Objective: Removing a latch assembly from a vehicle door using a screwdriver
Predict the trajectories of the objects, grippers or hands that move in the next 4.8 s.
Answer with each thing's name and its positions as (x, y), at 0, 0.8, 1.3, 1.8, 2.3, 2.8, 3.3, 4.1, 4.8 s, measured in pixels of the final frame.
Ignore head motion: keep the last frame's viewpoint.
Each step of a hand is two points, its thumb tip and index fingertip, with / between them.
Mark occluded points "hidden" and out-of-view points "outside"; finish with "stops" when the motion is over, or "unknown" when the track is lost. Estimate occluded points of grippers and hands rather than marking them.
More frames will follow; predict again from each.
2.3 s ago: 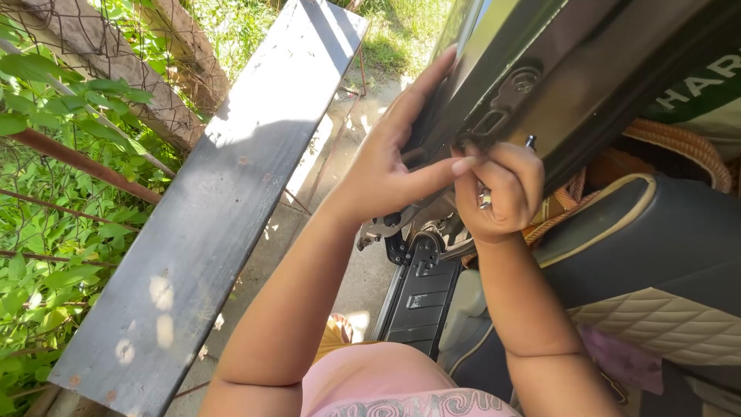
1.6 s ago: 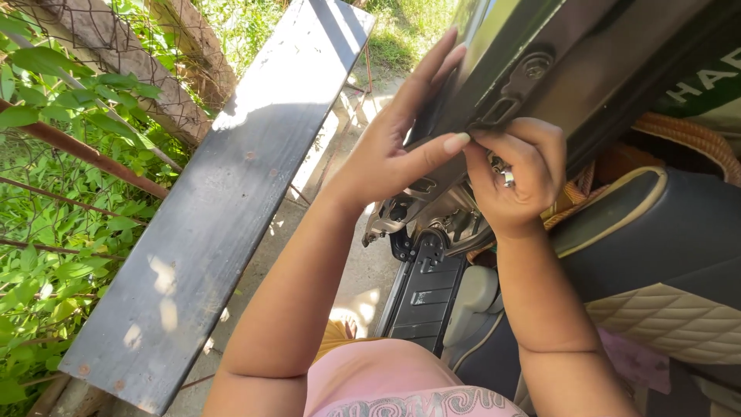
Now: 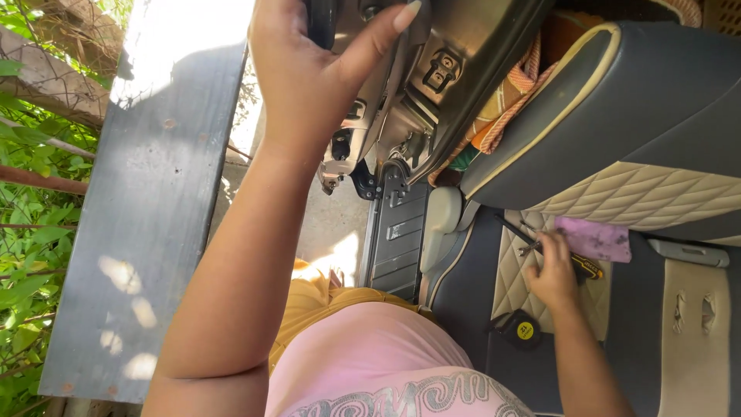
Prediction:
yellow and gray screwdriver: (585, 266) (586, 260) (596, 246) (671, 149) (549, 159) (497, 175) (486, 166) (490, 173) (481, 166)
left hand: (404, 7)/outside (389, 23)/outside (392, 33)/outside (428, 111)/(438, 82) outside outside outside outside (464, 129)/(477, 124)
right hand: (536, 267)/(539, 232) (585, 267)/(593, 256) unknown

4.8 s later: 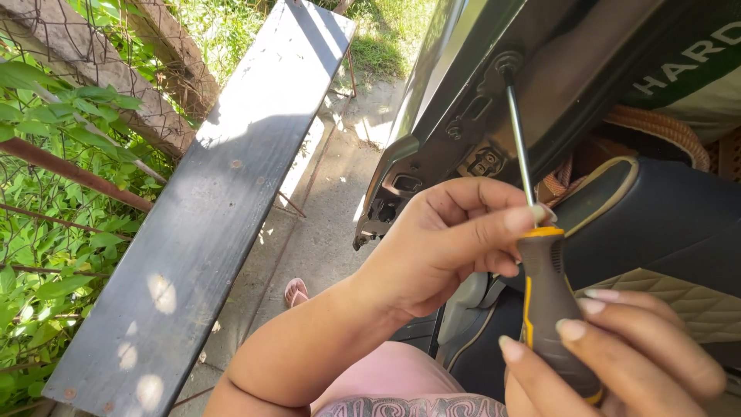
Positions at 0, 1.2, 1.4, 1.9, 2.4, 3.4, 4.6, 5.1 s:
yellow and gray screwdriver: (542, 246) (537, 242) (520, 243) (542, 243) (524, 249) (514, 250) (526, 250) (496, 252)
left hand: (526, 217)/(533, 215) (541, 187)/(555, 153) (532, 181)/(524, 183) (525, 169)/(567, 161) (527, 185)/(516, 191) (522, 178)/(514, 187) (521, 177)/(523, 179) (507, 175)/(503, 168)
right hand: (513, 314)/(509, 358) (504, 333)/(492, 344) (490, 350)/(472, 358) (506, 327)/(608, 332) (497, 320)/(475, 331) (482, 305)/(499, 327) (493, 337)/(608, 339) (456, 333)/(448, 343)

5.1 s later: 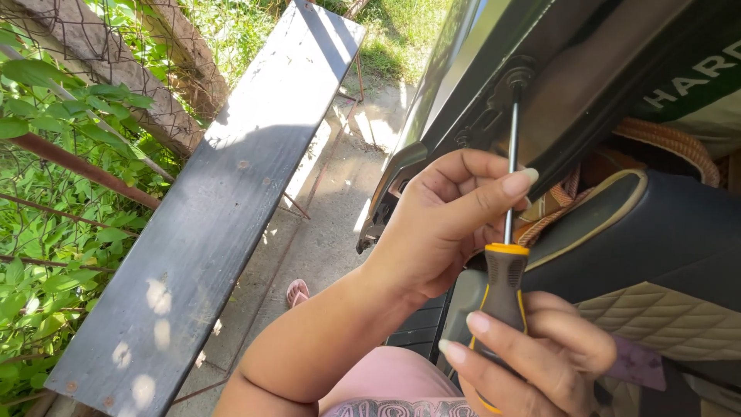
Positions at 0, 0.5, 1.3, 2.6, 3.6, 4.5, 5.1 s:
yellow and gray screwdriver: (506, 259) (542, 269) (533, 266) (476, 286) (482, 275) (488, 273) (472, 273)
left hand: (518, 184)/(514, 177) (526, 181)/(551, 175) (521, 175)/(564, 150) (477, 203)/(484, 186) (469, 195)/(485, 169) (469, 184)/(484, 160) (468, 183)/(478, 172)
right hand: (464, 339)/(455, 349) (511, 346)/(565, 369) (501, 324)/(532, 350) (444, 358)/(452, 369) (447, 354)/(524, 367) (460, 355)/(516, 348) (462, 362)/(450, 368)

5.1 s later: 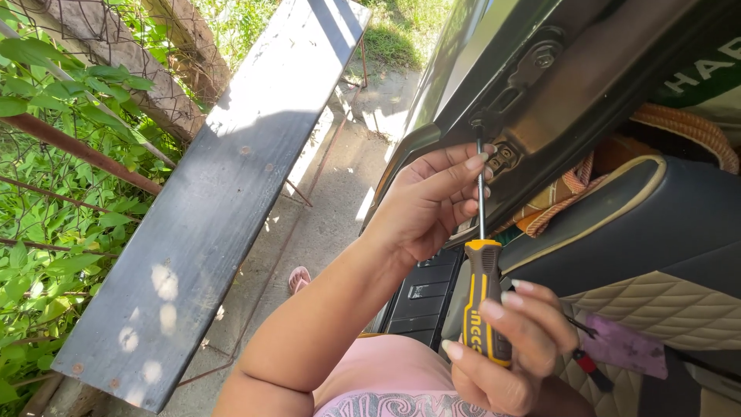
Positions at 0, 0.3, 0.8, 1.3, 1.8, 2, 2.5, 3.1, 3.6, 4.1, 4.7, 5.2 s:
yellow and gray screwdriver: (483, 255) (505, 250) (517, 252) (500, 254) (473, 253) (468, 253) (483, 254) (478, 255) (492, 259) (505, 261) (503, 264) (519, 268)
left hand: (481, 163)/(491, 152) (485, 158)/(496, 147) (494, 170)/(497, 168) (497, 167)/(499, 164) (484, 168)/(503, 155) (489, 182)/(485, 169) (485, 177)/(501, 165) (482, 177)/(489, 170) (490, 181)/(507, 165) (497, 182)/(515, 161) (473, 125)/(491, 127) (475, 120)/(483, 120)
right hand: (472, 342)/(460, 349) (485, 342)/(545, 324) (502, 341)/(542, 324) (469, 307)/(505, 311) (452, 302)/(431, 301) (455, 305)/(430, 300) (433, 319)/(480, 303) (449, 309)/(462, 305) (473, 307)/(461, 321) (473, 328)/(530, 313) (484, 306)/(477, 318) (494, 328)/(538, 335)

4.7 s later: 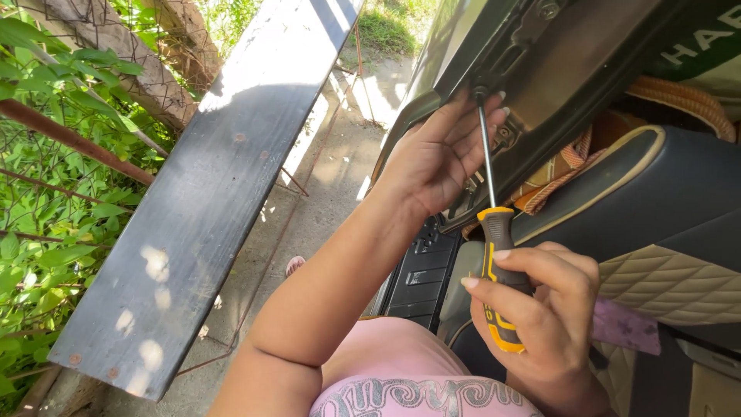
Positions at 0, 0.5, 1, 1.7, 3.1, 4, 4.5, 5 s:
yellow and gray screwdriver: (497, 227) (513, 232) (510, 227) (491, 224) (573, 276) (568, 209) (569, 207) (678, 350)
right hand: (479, 271)/(471, 280) (489, 292)/(532, 294) (487, 284)/(529, 287) (487, 278)/(485, 284) (566, 340)/(593, 314) (537, 280)/(564, 252) (563, 272)/(513, 273) (738, 325)/(703, 339)

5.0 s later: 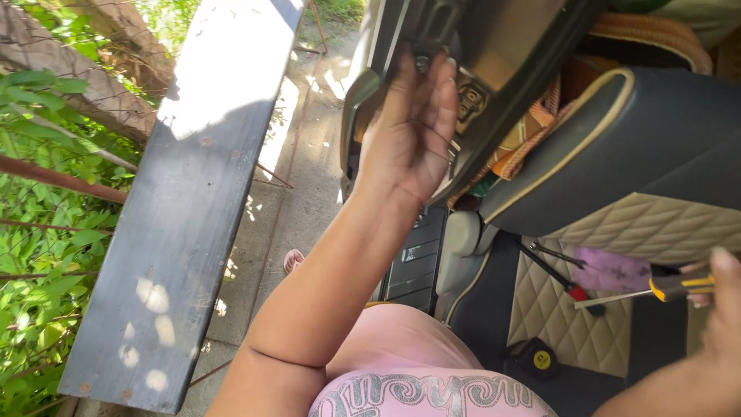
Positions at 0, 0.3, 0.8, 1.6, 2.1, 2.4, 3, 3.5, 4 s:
yellow and gray screwdriver: (665, 288) (587, 284) (582, 266) (540, 177) (533, 179) (486, 183) (528, 227) (588, 243) (554, 265)
right hand: (721, 256)/(688, 274) (580, 249)/(602, 255) (577, 238)/(604, 236) (527, 301)/(644, 301) (503, 300)/(613, 312) (459, 284)/(465, 303) (518, 291)/(547, 317) (575, 252)/(603, 242) (547, 286)/(563, 251)

